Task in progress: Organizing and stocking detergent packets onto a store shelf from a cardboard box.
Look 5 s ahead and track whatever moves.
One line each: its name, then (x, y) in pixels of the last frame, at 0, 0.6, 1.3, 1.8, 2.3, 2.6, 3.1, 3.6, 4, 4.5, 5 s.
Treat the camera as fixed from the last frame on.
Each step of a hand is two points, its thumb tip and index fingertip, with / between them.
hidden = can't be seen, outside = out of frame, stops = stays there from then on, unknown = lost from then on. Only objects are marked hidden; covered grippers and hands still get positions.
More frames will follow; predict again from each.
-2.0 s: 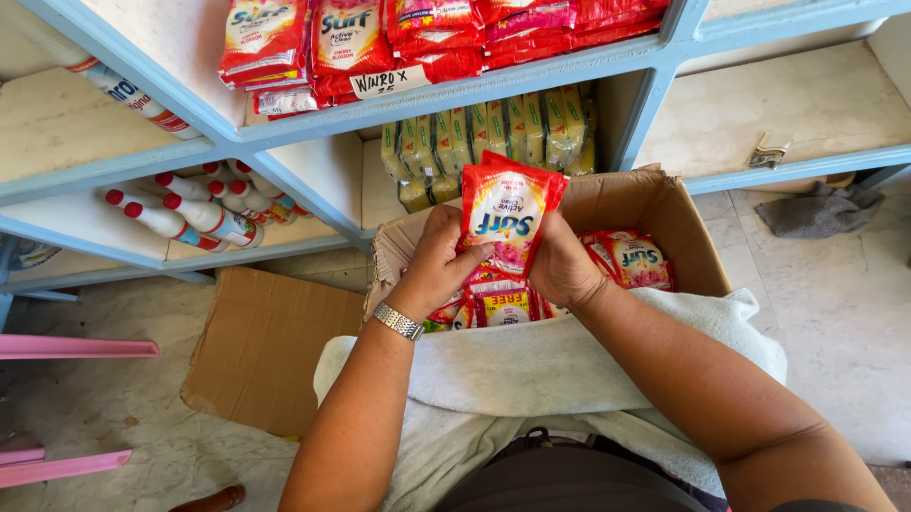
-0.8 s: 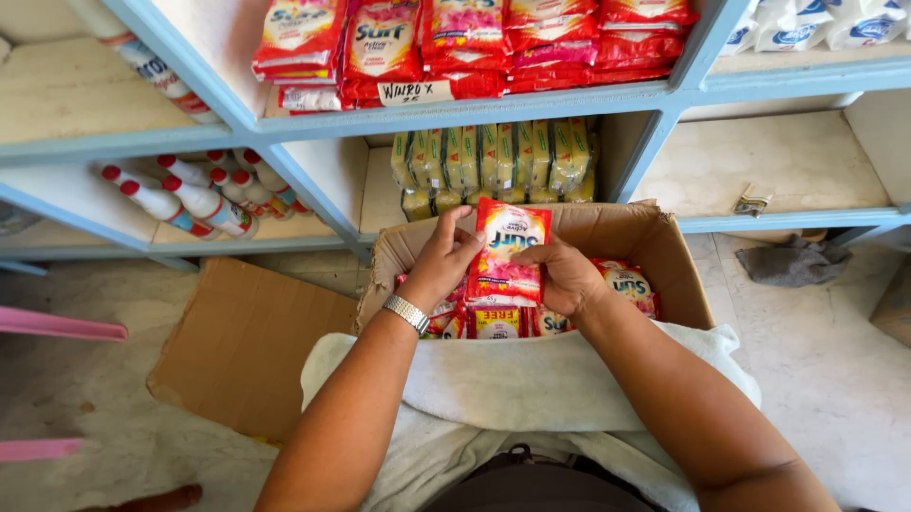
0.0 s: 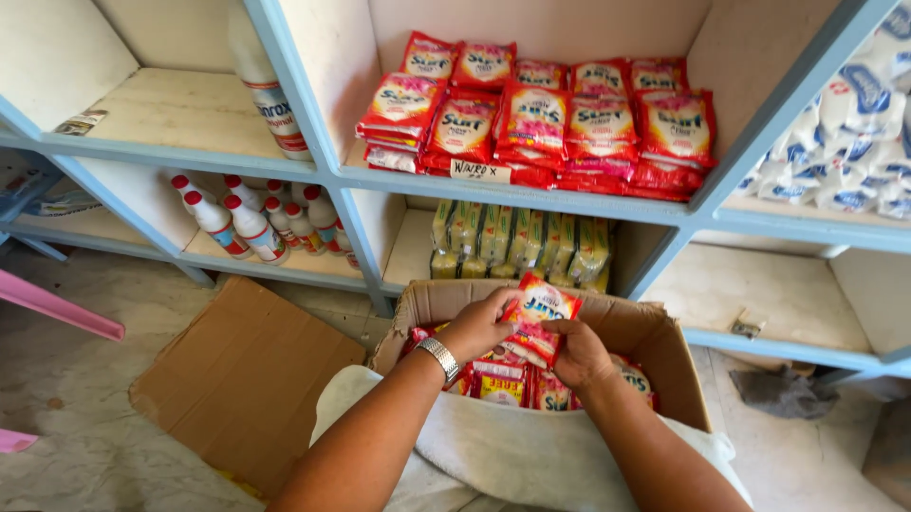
red Surf detergent packet bundle: (538, 319) (528, 295) (466, 88) (455, 124) stops
left hand: (516, 327)/(520, 295) (500, 310)/(509, 294) (431, 125)/(442, 97) (422, 137)/(436, 120) (437, 225)/(442, 211) (450, 257)/(454, 247) (483, 304)/(489, 298) (476, 309)/(480, 301) (473, 313)/(478, 302) (475, 322)/(479, 301) (500, 371)/(512, 330)
right hand: (543, 323)/(528, 308) (535, 319)/(534, 294) (476, 124)/(480, 89) (478, 99)/(473, 66) (426, 146)/(428, 120) (490, 239)/(483, 222) (499, 401)/(486, 385) (460, 350)/(450, 335) (462, 349)/(456, 332) (525, 337)/(524, 341) (529, 335)/(520, 335)

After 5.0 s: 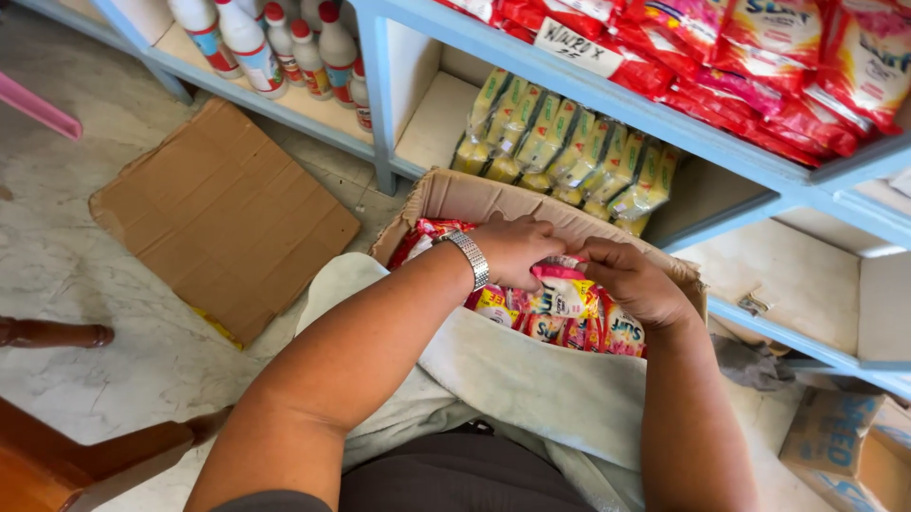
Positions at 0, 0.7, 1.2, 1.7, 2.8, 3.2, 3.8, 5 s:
pink and yellow Surf packet strip: (561, 292) (592, 229) (595, 226) (597, 226) (531, 240) (538, 204) (525, 233) (632, 225)
left hand: (535, 295)/(563, 255) (568, 233)/(569, 204) (573, 276)/(604, 214) (573, 279)/(606, 210) (515, 190)/(536, 166) (489, 154)/(497, 129) (500, 172)/(515, 144) (588, 281)/(623, 243)
right hand: (583, 268)/(570, 265) (620, 225)/(587, 203) (635, 216)/(594, 200) (633, 219)/(594, 201) (542, 296)/(531, 256) (592, 239)/(591, 230) (557, 293)/(532, 248) (634, 224)/(624, 212)

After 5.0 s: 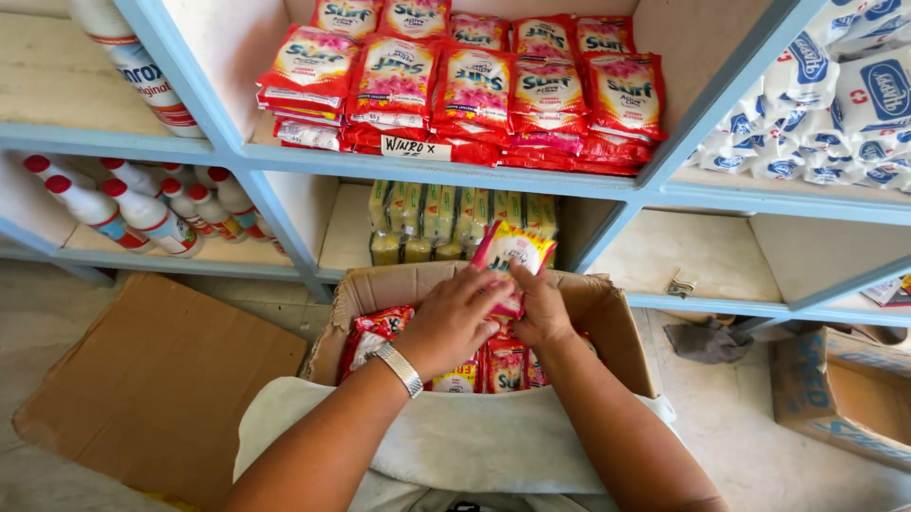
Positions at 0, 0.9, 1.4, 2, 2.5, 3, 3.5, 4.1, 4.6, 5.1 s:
pink and yellow Surf packet strip: (511, 265) (486, 295) (506, 279) (481, 270) (462, 296) (489, 255) (508, 154) outside outside (508, 7)
left hand: (492, 325)/(504, 284) (475, 276)/(473, 242) (485, 284)/(482, 252) (453, 263)/(452, 249) (432, 247)/(439, 250) (462, 260)/(451, 215) (472, 174)/(479, 121) (495, 16)/outside (483, 20)/outside (476, 35)/(492, 0)
right hand: (516, 262)/(507, 254) (486, 288)/(485, 265) (507, 272)/(501, 259) (473, 306)/(481, 260) (474, 333)/(472, 294) (498, 283)/(493, 259) (532, 194)/(522, 165) (538, 15)/outside (523, 28)/(521, 8) (527, 28)/(535, 3)

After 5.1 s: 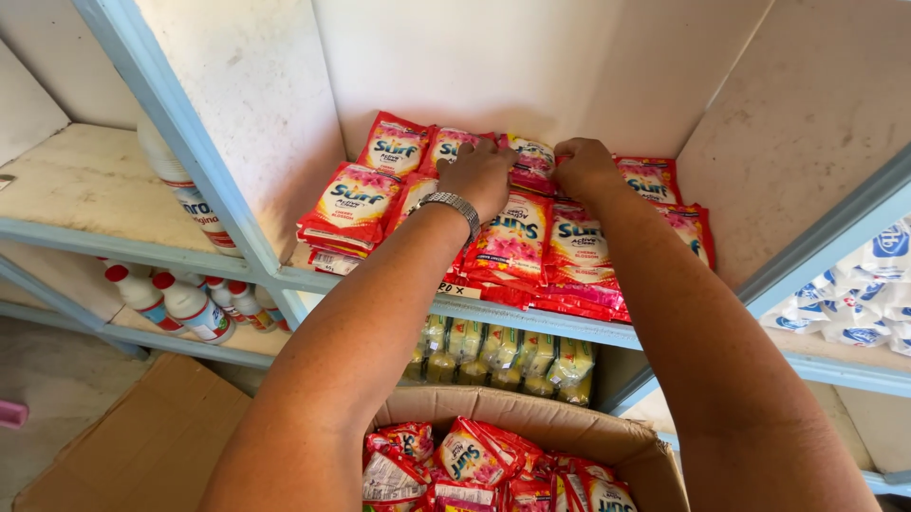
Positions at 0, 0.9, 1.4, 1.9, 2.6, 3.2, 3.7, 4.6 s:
pink and yellow Surf packet strip: (528, 162) (498, 173) hidden hidden hidden hidden hidden hidden
left hand: (495, 185)/(513, 156) (403, 260)/(412, 238) (330, 398)/(336, 387) outside outside outside outside outside
right hand: (548, 174)/(557, 151) (506, 191)/(508, 160) unknown

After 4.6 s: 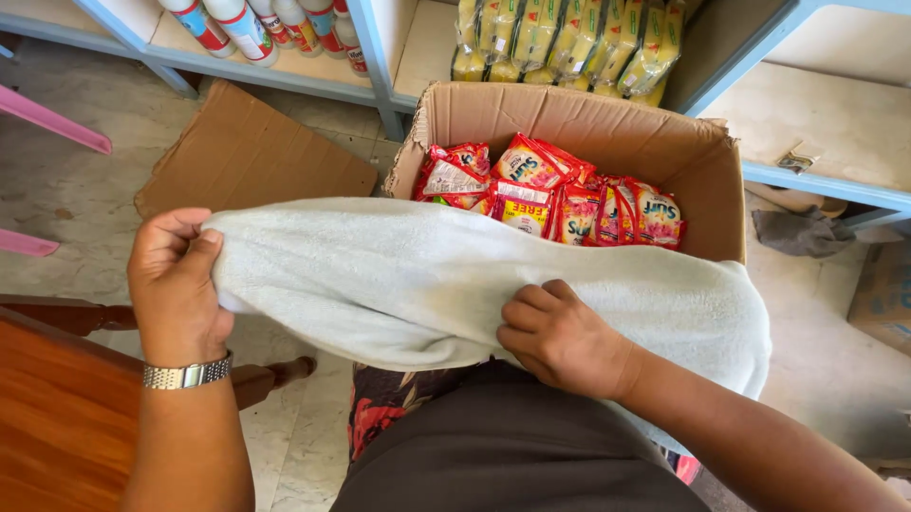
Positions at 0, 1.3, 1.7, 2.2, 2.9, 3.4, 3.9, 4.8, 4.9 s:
pink and yellow Surf packet strip: (522, 213) (522, 213) (530, 211) (538, 208) (595, 81) (554, 86) (561, 135) (618, 77) (619, 78)
pale green towel: (491, 292) (553, 269) stops
left hand: (213, 231)/(197, 216) (621, 103)/(644, 78) (572, 148)/(583, 141) (554, 110)/(562, 101) (559, 64)/(555, 52) (520, 21)/(530, 17) (541, 32)/(545, 13) (622, 128)/(583, 23) (620, 124)/(581, 21)
right hand: (515, 359)/(514, 344) (525, 217)/(520, 209) (510, 184)/(508, 159) (554, 210)/(539, 186) (626, 76)/(611, 61) (578, 111)/(582, 86) (568, 127)/(556, 105) (667, 70)/(632, 50) (677, 65)/(628, 52)

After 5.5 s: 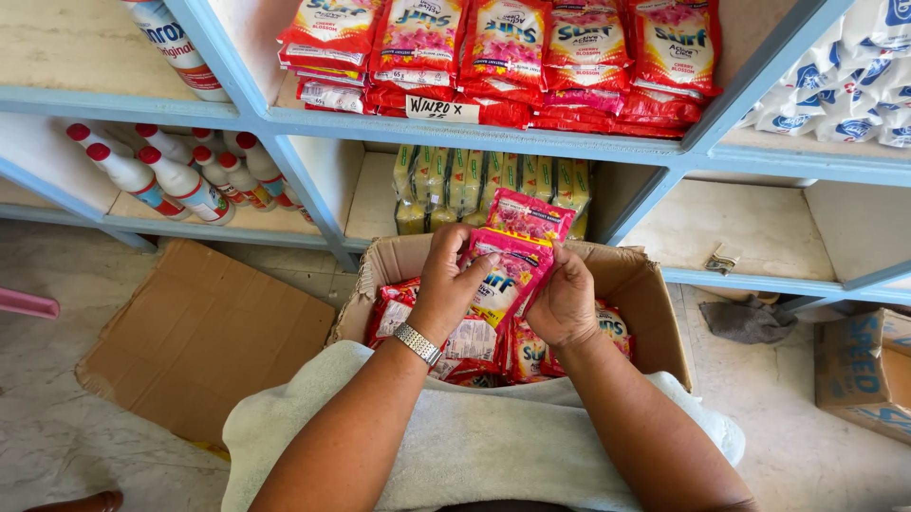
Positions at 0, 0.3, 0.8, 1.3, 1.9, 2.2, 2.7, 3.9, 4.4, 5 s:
pink and yellow Surf packet strip: (512, 259) (513, 259) (491, 267) (516, 263) (528, 254) (527, 245) (521, 266) (470, 274) (492, 246) (501, 239)
left hand: (497, 258)/(479, 235) (492, 255)/(484, 239) (479, 246)/(466, 234) (491, 253)/(482, 230) (509, 296)/(513, 260) (491, 261)/(485, 233) (496, 271)/(499, 248) (455, 245)/(448, 233) (468, 254)/(451, 214) (473, 246)/(481, 229)
right hand: (557, 242)/(527, 229) (555, 232)/(527, 223) (519, 257)/(496, 239) (542, 236)/(512, 237) (546, 233)/(524, 231) (549, 224)/(531, 214) (536, 243)/(522, 232) (481, 293)/(473, 270) (509, 255)/(497, 247) (517, 256)/(499, 235)

